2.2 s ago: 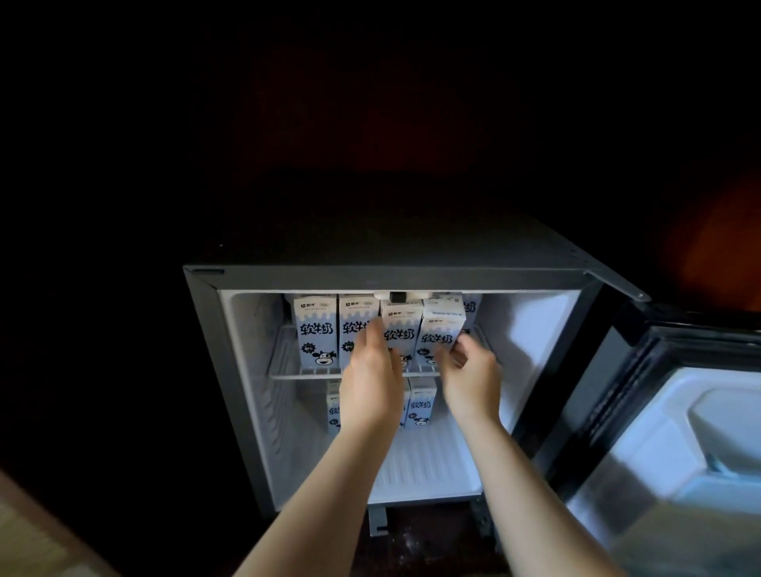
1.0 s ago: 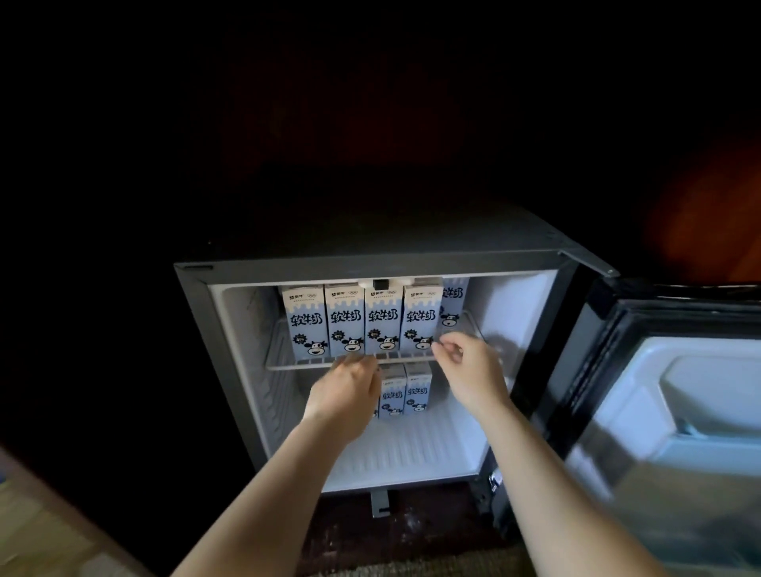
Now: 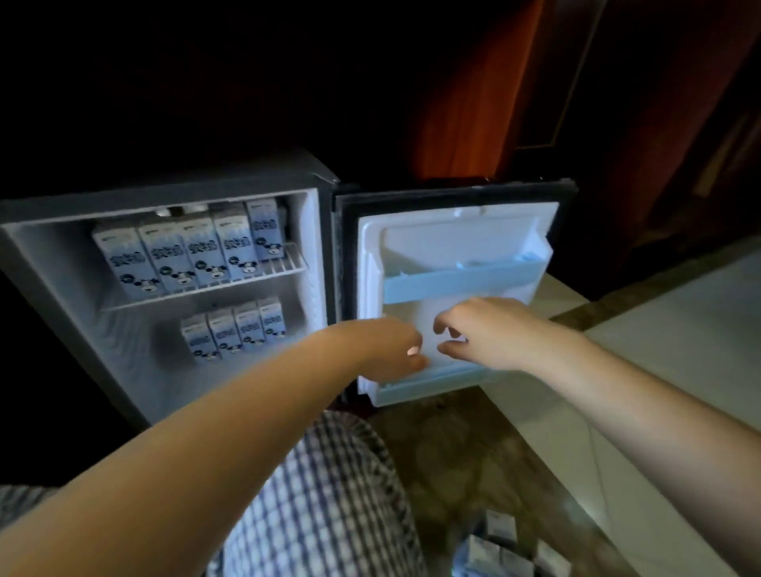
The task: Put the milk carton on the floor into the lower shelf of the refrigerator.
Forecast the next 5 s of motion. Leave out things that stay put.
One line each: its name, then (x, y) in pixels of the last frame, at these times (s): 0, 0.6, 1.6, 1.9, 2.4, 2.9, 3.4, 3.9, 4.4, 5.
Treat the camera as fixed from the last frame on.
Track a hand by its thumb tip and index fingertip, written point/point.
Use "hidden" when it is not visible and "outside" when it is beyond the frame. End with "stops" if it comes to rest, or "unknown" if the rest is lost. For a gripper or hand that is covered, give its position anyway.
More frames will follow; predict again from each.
blue and white milk carton: hidden outside outside (560, 554) (496, 386) (317, 243) (248, 234) (255, 231) (262, 227) (271, 238)
left hand: (428, 353)/(412, 354) (507, 509)/(488, 507) outside (510, 564)/(503, 521) (470, 414)/(466, 378) (317, 280)/(304, 262) (250, 267)/(237, 263) (252, 258)/(247, 238) (264, 269)/(256, 241) (249, 286)/(239, 249)
right hand: (433, 340)/(432, 325) (541, 513)/(548, 519) outside (558, 537)/(556, 516) (504, 355)/(492, 333) (314, 198)/(326, 202) (234, 219)/(263, 217) (248, 220)/(269, 226) (252, 225)/(271, 227) (277, 260)/(276, 265)

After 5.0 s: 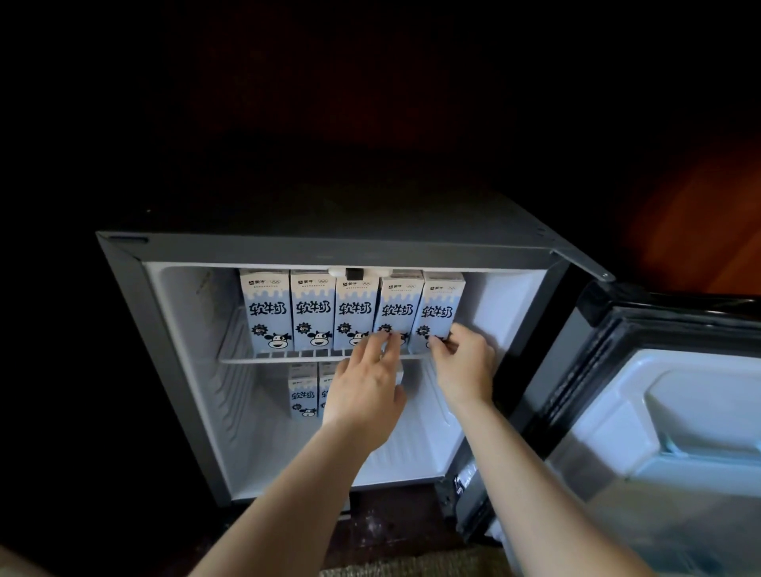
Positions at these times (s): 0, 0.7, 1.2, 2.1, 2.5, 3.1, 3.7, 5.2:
blue and white milk carton: outside outside outside outside outside outside outside (301, 521)
blue and white milk carton: outside outside outside outside outside outside outside (452, 568)
left hand: (401, 376)/(396, 320) (395, 379)/(391, 356) (524, 529)/(488, 502) outside outside outside outside (321, 490)/(303, 463)
right hand: (435, 339)/(434, 347) (440, 344)/(442, 353) (546, 518)/(554, 507) outside outside outside outside (422, 503)/(498, 486)

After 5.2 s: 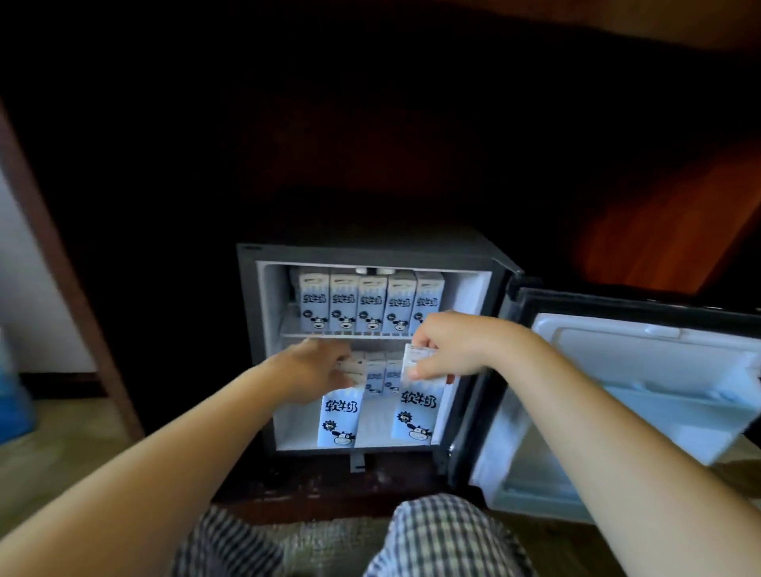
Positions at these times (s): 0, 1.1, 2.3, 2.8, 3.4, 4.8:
blue and white milk carton: (341, 402) (322, 415) (334, 414) (331, 396) (331, 388) (334, 386)
blue and white milk carton: (419, 396) (358, 409) (358, 412) (354, 394) (354, 386) (353, 386)
left hand: (353, 383)/(342, 374) (329, 401)/(329, 388) (330, 418)/(327, 414) (325, 400)/(323, 397) (323, 393)/(323, 394) (478, 402)/(449, 398)
right hand: (406, 373)/(439, 354) (355, 402)/(361, 393) (357, 418)/(362, 417) (357, 400)/(359, 410) (354, 391)/(355, 399) (501, 420)/(499, 426)

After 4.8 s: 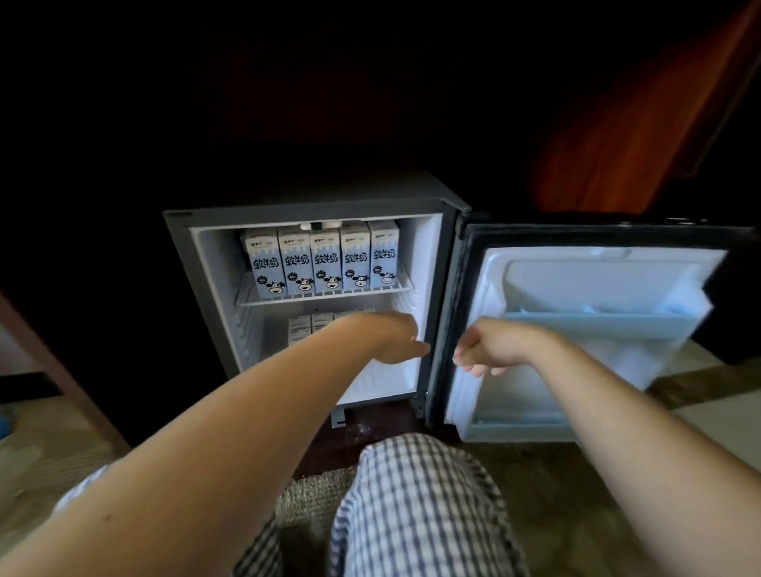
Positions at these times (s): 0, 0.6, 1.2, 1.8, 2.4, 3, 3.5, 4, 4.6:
blue and white milk carton: hidden outside outside outside outside (521, 439) (356, 358) (326, 356) (339, 370)
blue and white milk carton: hidden outside outside outside outside (605, 462) (427, 357) (364, 355) (366, 374)
left hand: (429, 343)/(405, 343) (640, 550)/(604, 522) outside outside outside (534, 421)/(526, 386) (367, 335)/(366, 311) (328, 341)/(319, 330) (337, 361)/(333, 351)
right hand: (454, 357)/(454, 363) (637, 528)/(649, 540) outside outside outside (591, 445)/(600, 421) (420, 343)/(439, 329) (369, 340)/(374, 337) (374, 364)/(369, 358)

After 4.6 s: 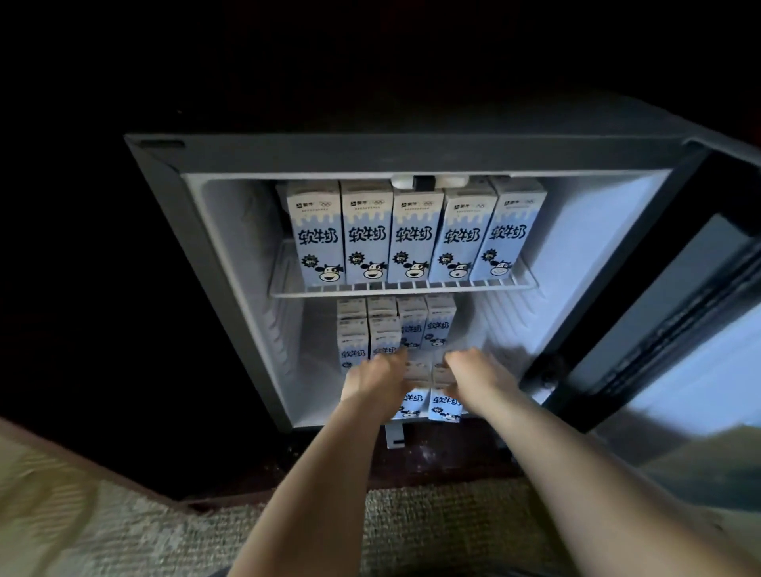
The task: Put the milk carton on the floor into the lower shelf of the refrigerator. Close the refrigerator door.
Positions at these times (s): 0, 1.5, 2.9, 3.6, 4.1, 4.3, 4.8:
blue and white milk carton: (413, 394) (416, 352) (414, 346) stops
blue and white milk carton: (446, 396) (448, 350) (444, 344) stops
mini fridge door: (696, 399) (696, 399) (696, 399) (696, 399) (696, 399) (696, 399) outside
left hand: (409, 378)/(402, 360) (405, 366)/(401, 373) (439, 407)/(411, 410) unknown
right hand: (458, 384)/(450, 372) (427, 367)/(443, 365) (478, 406)/(495, 392) unknown

